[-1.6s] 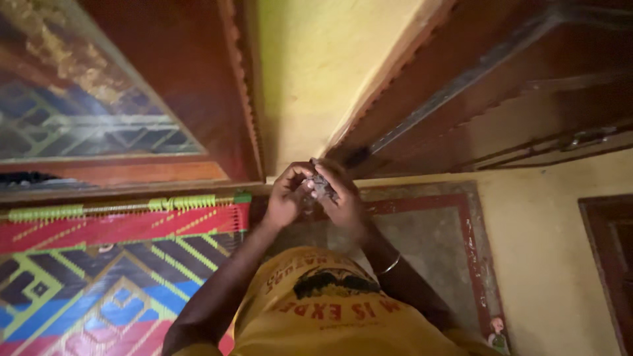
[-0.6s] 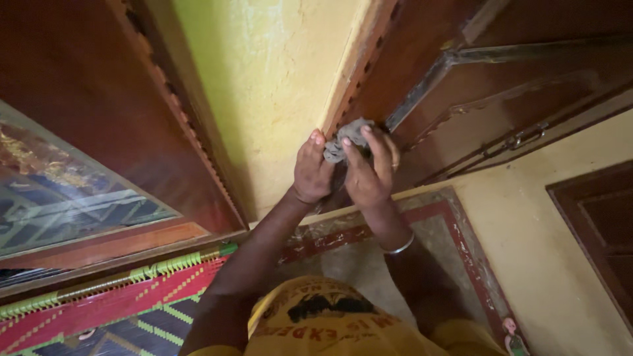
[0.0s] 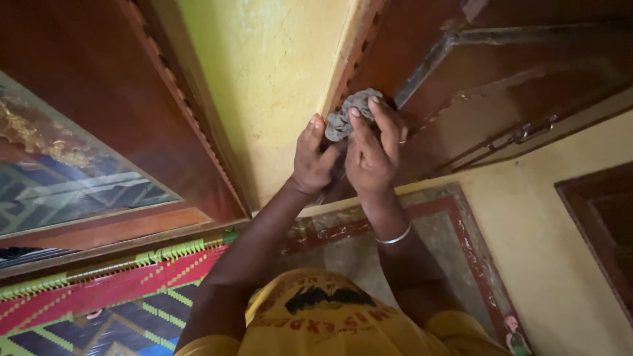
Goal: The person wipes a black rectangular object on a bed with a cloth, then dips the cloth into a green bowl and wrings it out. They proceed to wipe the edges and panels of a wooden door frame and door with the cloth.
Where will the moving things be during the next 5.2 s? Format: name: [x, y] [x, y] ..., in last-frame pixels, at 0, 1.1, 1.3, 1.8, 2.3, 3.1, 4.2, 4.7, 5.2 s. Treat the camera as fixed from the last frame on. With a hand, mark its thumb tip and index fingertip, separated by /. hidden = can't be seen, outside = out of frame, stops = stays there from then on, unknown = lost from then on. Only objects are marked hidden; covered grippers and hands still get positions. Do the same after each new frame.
gray cloth: [352, 112] [340, 145] [337, 139] [338, 127] [341, 137] [331, 147] [330, 144] [357, 99] [349, 122]
left hand: [339, 147]/[340, 139] [336, 155]/[327, 134] [332, 154]/[332, 146] [333, 153]/[332, 143] [330, 154]/[329, 148] [329, 158]/[328, 147] [330, 156]/[329, 151] stops
right hand: [358, 125]/[353, 111] [345, 152]/[339, 142] [346, 144]/[337, 133] [348, 137]/[341, 122] [348, 140]/[340, 133] [343, 151]/[333, 143] [345, 148]/[337, 135] [370, 110]/[369, 99] [356, 121]/[353, 115]

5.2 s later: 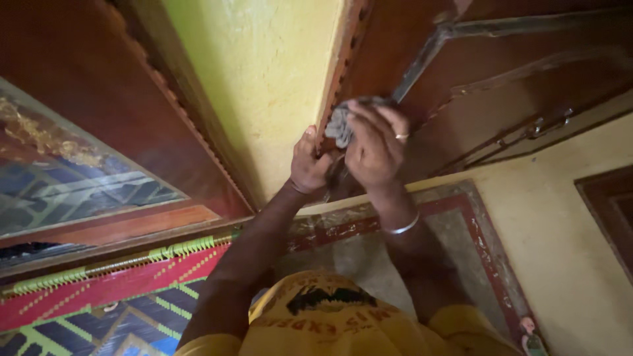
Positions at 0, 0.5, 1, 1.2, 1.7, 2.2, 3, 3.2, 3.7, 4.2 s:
gray cloth: [344, 121] [330, 138] [371, 118] [372, 105] [344, 148] [352, 151] [419, 81] [432, 70] [415, 72] [428, 70]
left hand: [335, 153]/[333, 148] [331, 155]/[332, 142] [335, 158]/[335, 151] [335, 160]/[335, 152] [335, 164]/[328, 155] [357, 173]/[350, 149] [411, 101]/[406, 71] [412, 80]/[424, 48] [406, 85]/[420, 55] [426, 84]/[425, 52]
right hand: [351, 119]/[348, 114] [340, 137]/[339, 133] [378, 128]/[382, 120] [367, 119]/[385, 106] [345, 159]/[356, 148] [361, 168]/[361, 157] [461, 68]/[476, 19] [447, 71]/[473, 25] [439, 65]/[472, 25] [448, 63]/[474, 25]

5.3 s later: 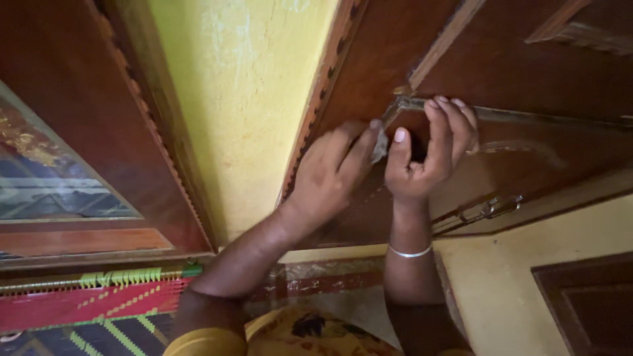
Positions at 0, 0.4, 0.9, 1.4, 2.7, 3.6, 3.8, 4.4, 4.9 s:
gray cloth: [379, 142] [356, 169] [363, 155] [339, 182] [314, 221] [311, 223] [313, 219] [313, 198] [319, 180]
left hand: [365, 156]/[373, 125] [347, 178]/[352, 157] [347, 169]/[357, 147] [334, 205]/[342, 184] [309, 237]/[315, 211] [304, 236]/[311, 216] [307, 232]/[314, 210] [310, 203]/[315, 192] [309, 179]/[315, 167]
right hand: [402, 128]/[430, 103] [402, 131]/[430, 104] [403, 131]/[430, 105] [404, 134]/[432, 107] stops

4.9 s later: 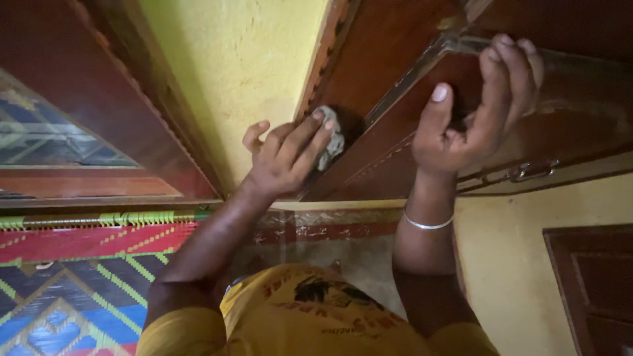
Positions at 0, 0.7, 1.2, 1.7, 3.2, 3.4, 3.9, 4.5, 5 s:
gray cloth: [330, 136] [316, 170] [374, 139] [450, 105] [544, 106] [506, 103] [475, 98] [573, 102] [467, 176]
left hand: [318, 134]/[326, 121] [304, 189]/[309, 166] [358, 149]/[372, 116] [407, 144]/[438, 81] [447, 87]/[459, 35] [447, 90]/[458, 36] [447, 94]/[471, 45] [455, 94]/[471, 45] [457, 94]/[469, 48]
right hand: [448, 86]/[492, 50] [449, 87]/[495, 51] [363, 153]/[392, 122] [435, 124]/[462, 93] [608, 65]/[601, 57] [568, 65]/[565, 56] [513, 55]/[531, 45] [565, 86]/[606, 73] [512, 71]/[536, 46]

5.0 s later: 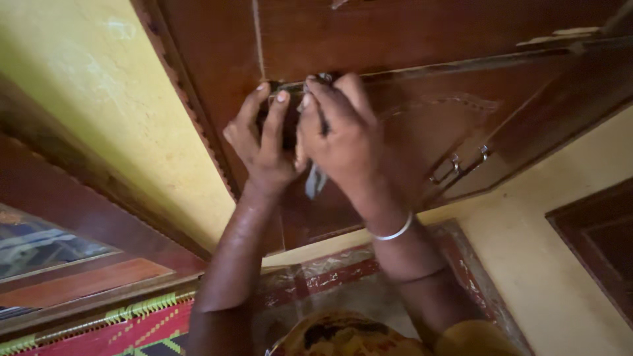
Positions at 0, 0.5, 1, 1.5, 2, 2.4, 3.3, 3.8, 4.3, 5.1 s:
gray cloth: [315, 178] [451, 110] [366, 130] [435, 108] [438, 100] [409, 106] [493, 95] [527, 84] [470, 96] [515, 102]
right hand: [310, 99]/[312, 81] [473, 68]/[465, 59] [381, 97]/[373, 72] [447, 98]/[454, 61] [458, 97]/[455, 57] [412, 111]/[428, 68] [497, 95]/[515, 54] [531, 86]/[535, 48] [482, 99]/[491, 58] [541, 84]/[558, 48]

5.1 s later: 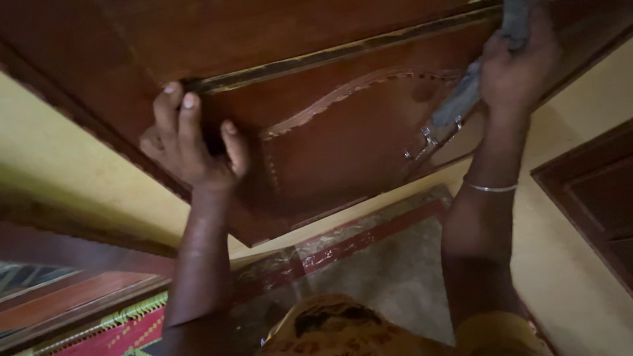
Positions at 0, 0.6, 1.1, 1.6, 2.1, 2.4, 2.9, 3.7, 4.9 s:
gray cloth: [480, 69] [399, 74] [266, 102] [203, 124] [232, 115] [351, 93] [360, 112] [501, 56] [386, 128]
left hand: [220, 120]/[188, 94] [222, 119]/[191, 95] [223, 120]/[192, 96] [217, 125]/[192, 112] [216, 121]/[196, 118] [218, 121]/[199, 120] [218, 122]/[205, 123] [220, 123]/[209, 126] [223, 123]/[214, 127]
right hand: [507, 46]/[523, 2] [409, 72]/[421, 28] [274, 112]/[272, 55] [215, 132]/[183, 76] [260, 127]/[228, 70] [361, 96]/[362, 38] [380, 94]/[377, 68] [557, 6]/outside [433, 62]/[431, 19]

